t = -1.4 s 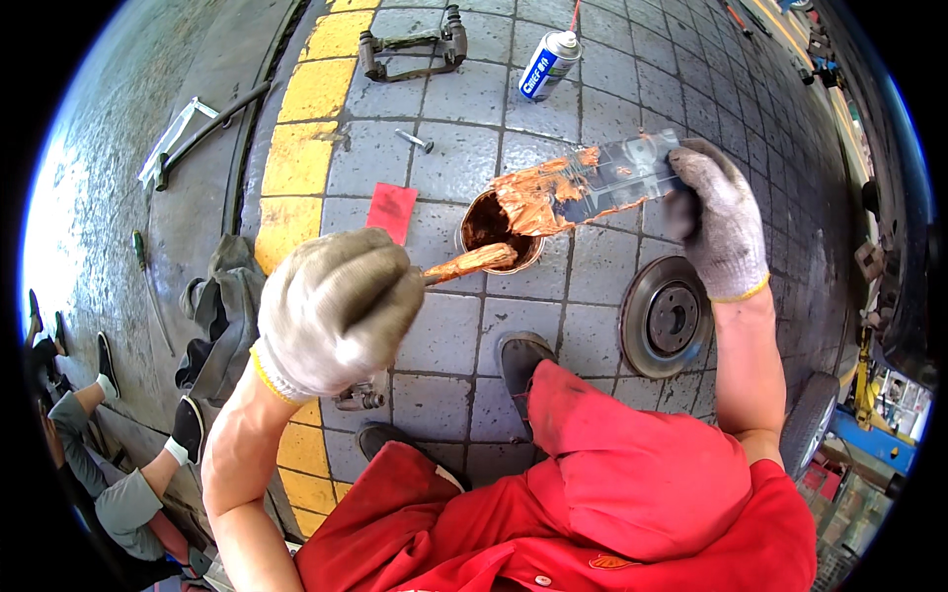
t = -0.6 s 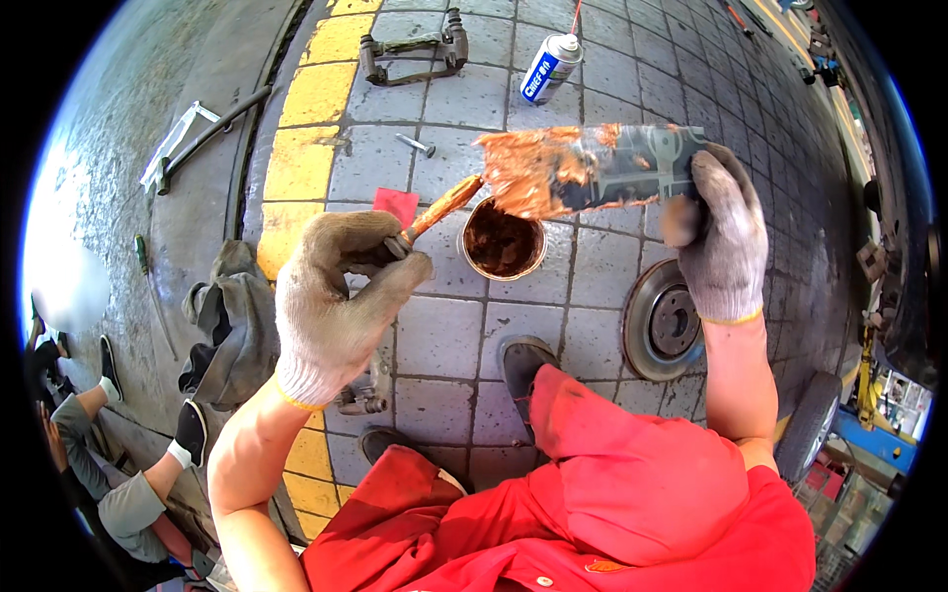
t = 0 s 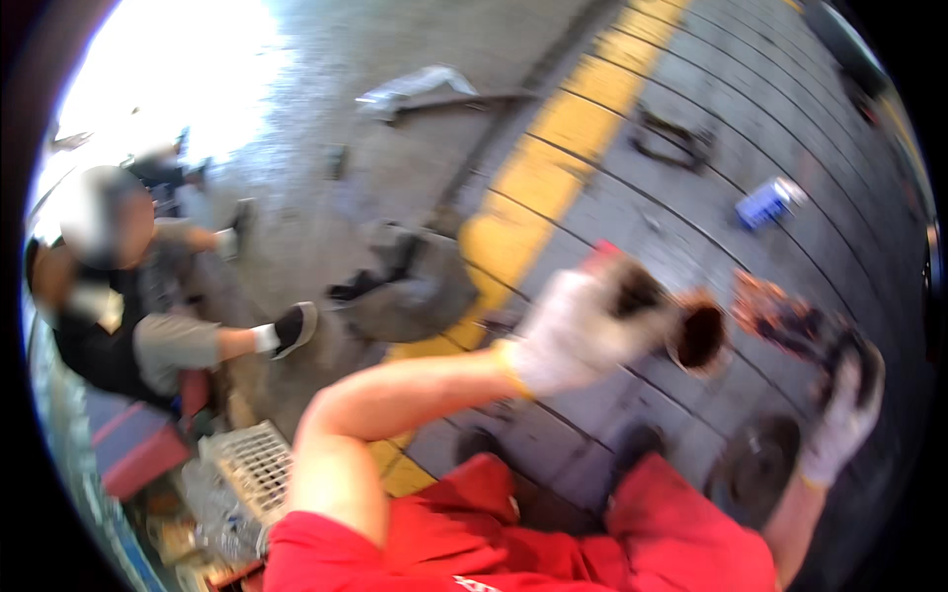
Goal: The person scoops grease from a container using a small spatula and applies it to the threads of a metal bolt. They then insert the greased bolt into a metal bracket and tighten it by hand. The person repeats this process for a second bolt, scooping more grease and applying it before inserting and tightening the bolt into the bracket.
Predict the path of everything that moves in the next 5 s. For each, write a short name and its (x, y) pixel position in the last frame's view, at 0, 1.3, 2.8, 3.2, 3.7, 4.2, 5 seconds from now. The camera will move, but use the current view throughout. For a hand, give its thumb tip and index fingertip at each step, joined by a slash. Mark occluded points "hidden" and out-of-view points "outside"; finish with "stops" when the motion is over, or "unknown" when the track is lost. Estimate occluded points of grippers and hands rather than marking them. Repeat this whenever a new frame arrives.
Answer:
flat grease spatula: (785, 318) (706, 337) stops
metal guide pin bolt: hidden (636, 272) (577, 260) (593, 255) (597, 274) (567, 330) (551, 336)
metal caliper bracket: (501, 326) (501, 326) (501, 326) (501, 326) (501, 326) (506, 364) (507, 370)
left hand: (660, 320)/(641, 300) (598, 275)/(596, 285) (531, 298)/(594, 295) (585, 312)/(622, 292) (603, 330)/(620, 307) (506, 349)/(499, 300) (504, 350)/(512, 302)
right hand: (851, 352)/(850, 340) (717, 348)/(722, 341) (578, 337)/(594, 317) (610, 333)/(613, 302) (618, 324)/(627, 298) (587, 347)/(595, 341) (570, 348)/(578, 341)

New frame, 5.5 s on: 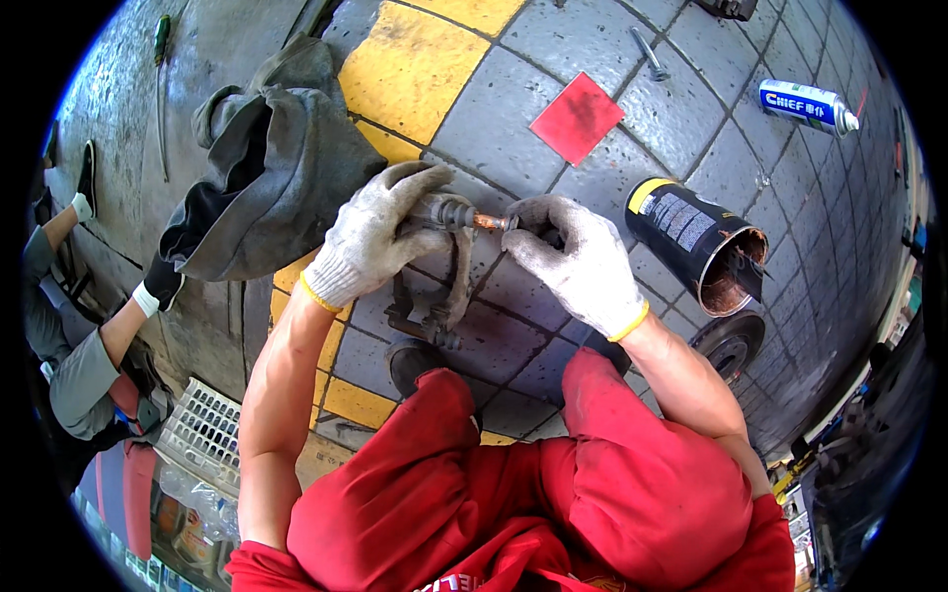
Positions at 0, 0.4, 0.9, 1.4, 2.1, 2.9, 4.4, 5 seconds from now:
metal guide pin bolt: (487, 222) (483, 226) (483, 223) (475, 222) (478, 231) (465, 231) (519, 232) (487, 232)
metal caliper bracket: (437, 272) (435, 272) (433, 270) (425, 271) (418, 275) (416, 289) stops
left hand: (429, 241)/(441, 173) (435, 244)/(443, 183) (440, 247)/(447, 187) (437, 248)/(444, 190) (437, 256)/(447, 194) (441, 247)/(445, 199) (435, 231)/(430, 188) (432, 234)/(429, 189)
right hand: (515, 243)/(521, 220) (510, 247)/(508, 221) (497, 238)/(498, 220) (485, 236)/(486, 217) (487, 244)/(487, 223) (476, 233)/(482, 229) (548, 248)/(548, 253) (515, 250)/(527, 233)

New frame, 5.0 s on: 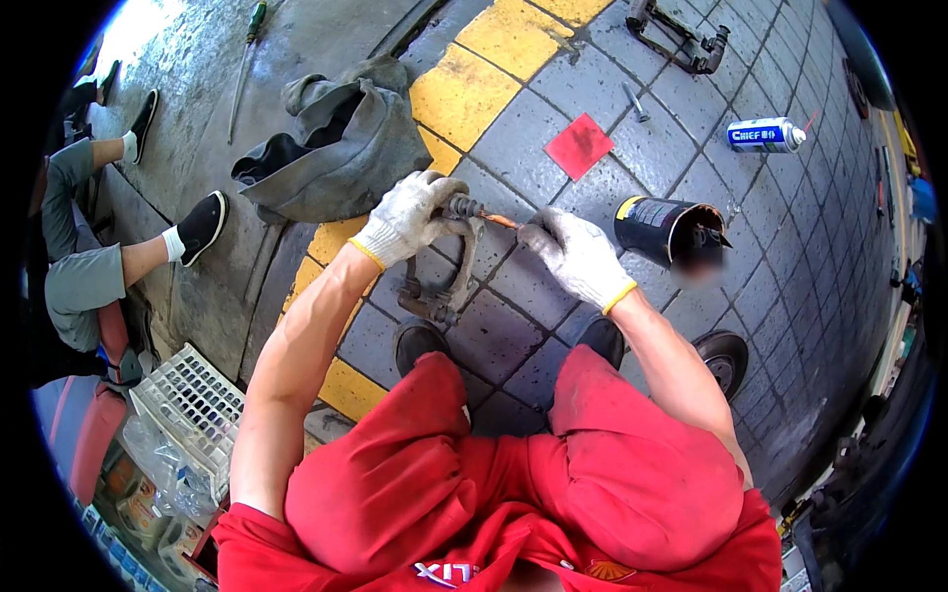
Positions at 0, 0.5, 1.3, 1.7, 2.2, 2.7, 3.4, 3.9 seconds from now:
metal guide pin bolt: (504, 222) (491, 216) (541, 247) (545, 249) (545, 252) (510, 304) (497, 300) (489, 297)
metal caliper bracket: (444, 262) (441, 263) (448, 254) (444, 252) (450, 241) stops
left hand: (457, 226)/(461, 189) (463, 227)/(463, 189) (437, 236)/(437, 174) (417, 330)/(418, 277) (439, 315)/(431, 299) (439, 324)/(434, 293) (448, 323)/(441, 300) (452, 321)/(443, 297)
right hand: (525, 235)/(535, 229) (503, 228)/(513, 213) (563, 258)/(563, 265) (565, 261)/(567, 262) (572, 271)/(575, 263) (541, 314)/(546, 299) (512, 313)/(509, 292) (505, 287)/(510, 285)

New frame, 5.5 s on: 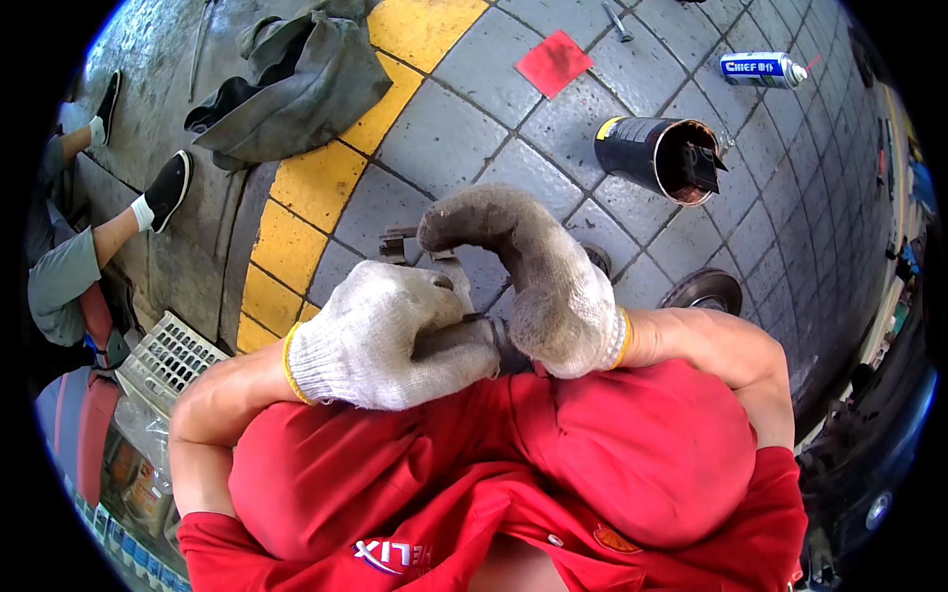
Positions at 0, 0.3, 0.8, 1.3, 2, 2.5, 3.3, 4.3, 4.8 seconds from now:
metal guide pin bolt: hidden hidden hidden hidden hidden hidden (500, 317) (507, 300) (519, 311)
metal caliper bracket: (444, 281) (457, 229) (533, 215) (543, 174) (548, 174) (488, 195) (450, 297) (455, 283) (456, 290)
left hand: (480, 360)/(453, 344) (425, 174)/(482, 236) (433, 154)/(463, 168) (391, 162)/(409, 169) (393, 165)/(411, 170) (388, 167)/(443, 182) (449, 374)/(411, 336) (455, 370)/(409, 327) (450, 388)/(414, 334)
right hand: (477, 307)/(442, 216) (538, 163)/(505, 146) (533, 174)/(524, 196) (541, 151)/(544, 163) (543, 146)/(543, 169) (521, 190)/(538, 181) (504, 337)/(501, 311) (512, 327)/(499, 271) (524, 336)/(514, 278)

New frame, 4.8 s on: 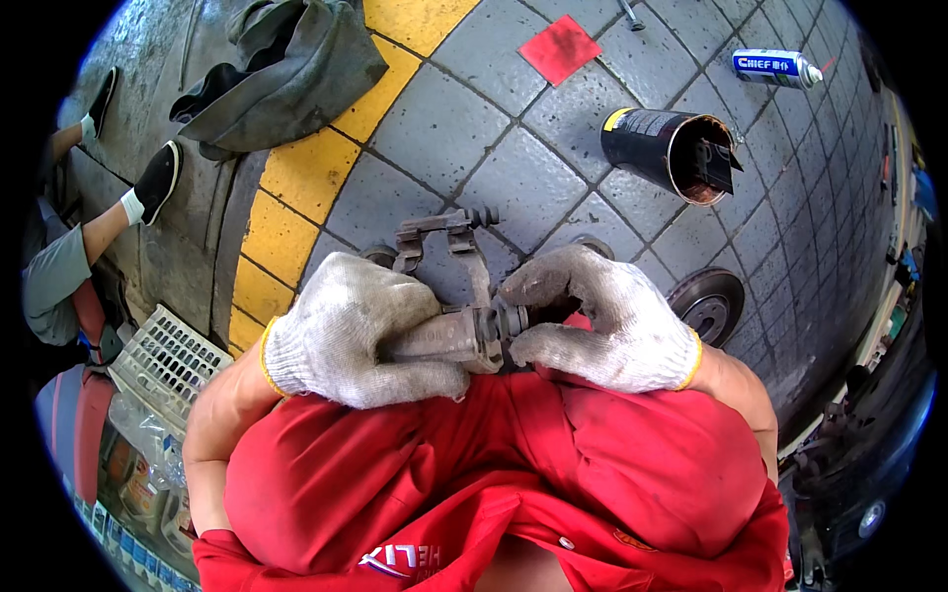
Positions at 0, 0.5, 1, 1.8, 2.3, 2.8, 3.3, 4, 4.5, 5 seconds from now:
metal guide pin bolt: (520, 318) (508, 358) (492, 325) (513, 344) (494, 328) (498, 331) (517, 351) (517, 357) (497, 361) (489, 351)
metal caliper bracket: (452, 293) (453, 311) (439, 272) (448, 296) (436, 278) (436, 280) (449, 297) stops
left hand: (444, 398)/(406, 340) (455, 415)/(407, 361) (444, 385)/(392, 340) (448, 400)/(401, 350) (452, 383)/(402, 342) (445, 386)/(395, 349) (450, 406)/(398, 357) (440, 411)/(392, 361) (449, 405)/(399, 356) (438, 399)/(387, 356)
right hand: (525, 345)/(516, 283) (522, 367)/(511, 336) (532, 301)/(520, 289) (522, 364)/(515, 327) (515, 335)/(515, 298) (514, 355)/(508, 310) (522, 384)/(513, 335) (540, 382)/(533, 338) (517, 368)/(506, 334) (556, 305)/(554, 279)

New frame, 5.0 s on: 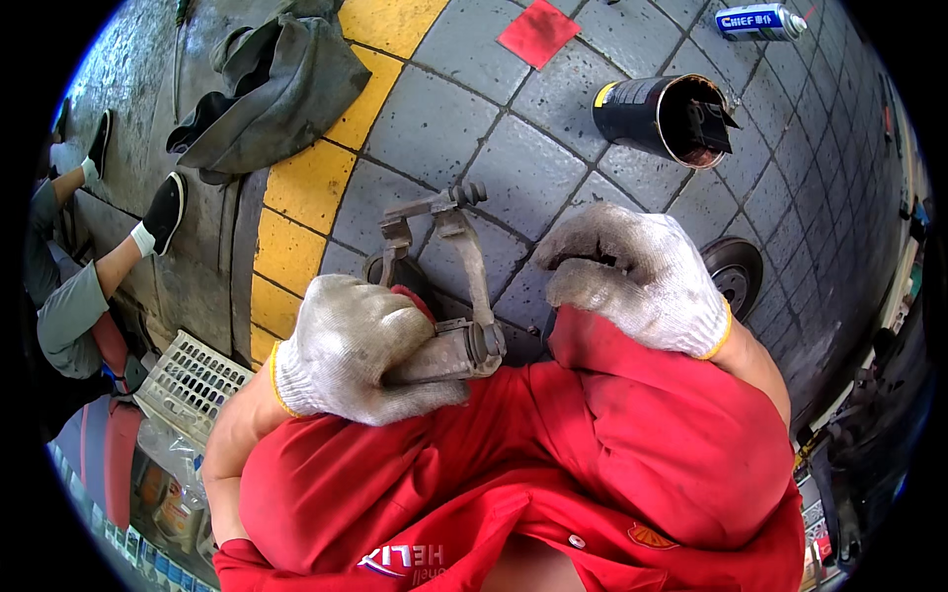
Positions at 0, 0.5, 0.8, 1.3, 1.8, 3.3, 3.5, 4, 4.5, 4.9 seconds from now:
flat grease spatula: (707, 126) (707, 126) (707, 126) (707, 126) hidden (711, 126) (701, 124) (729, 137) (766, 137) (788, 143)
metal guide pin bolt: outside outside outside outside outside (539, 13) (566, 36) (579, 36) (687, 90) (693, 79)
metal caliper bracket: (440, 284) (446, 167) (447, 169) (465, 183) stops
left hand: (448, 393)/(392, 353) (462, 257)/(432, 232) (454, 254)/(440, 219) (373, 238)/(363, 183) (436, 133)/(430, 93) (457, 21)/outside (489, 28)/outside (507, 25)/outside (638, 73)/(651, 43) (639, 65)/(658, 30)
right hand: (555, 284)/(551, 258) (551, 239)/(549, 224) (731, 127)/(707, 111) (633, 4)/(650, 8) outside (713, 152)/(737, 113) (703, 135)/(715, 118) (779, 150)/(778, 138) (827, 183)/(816, 168) (843, 195)/(831, 180)

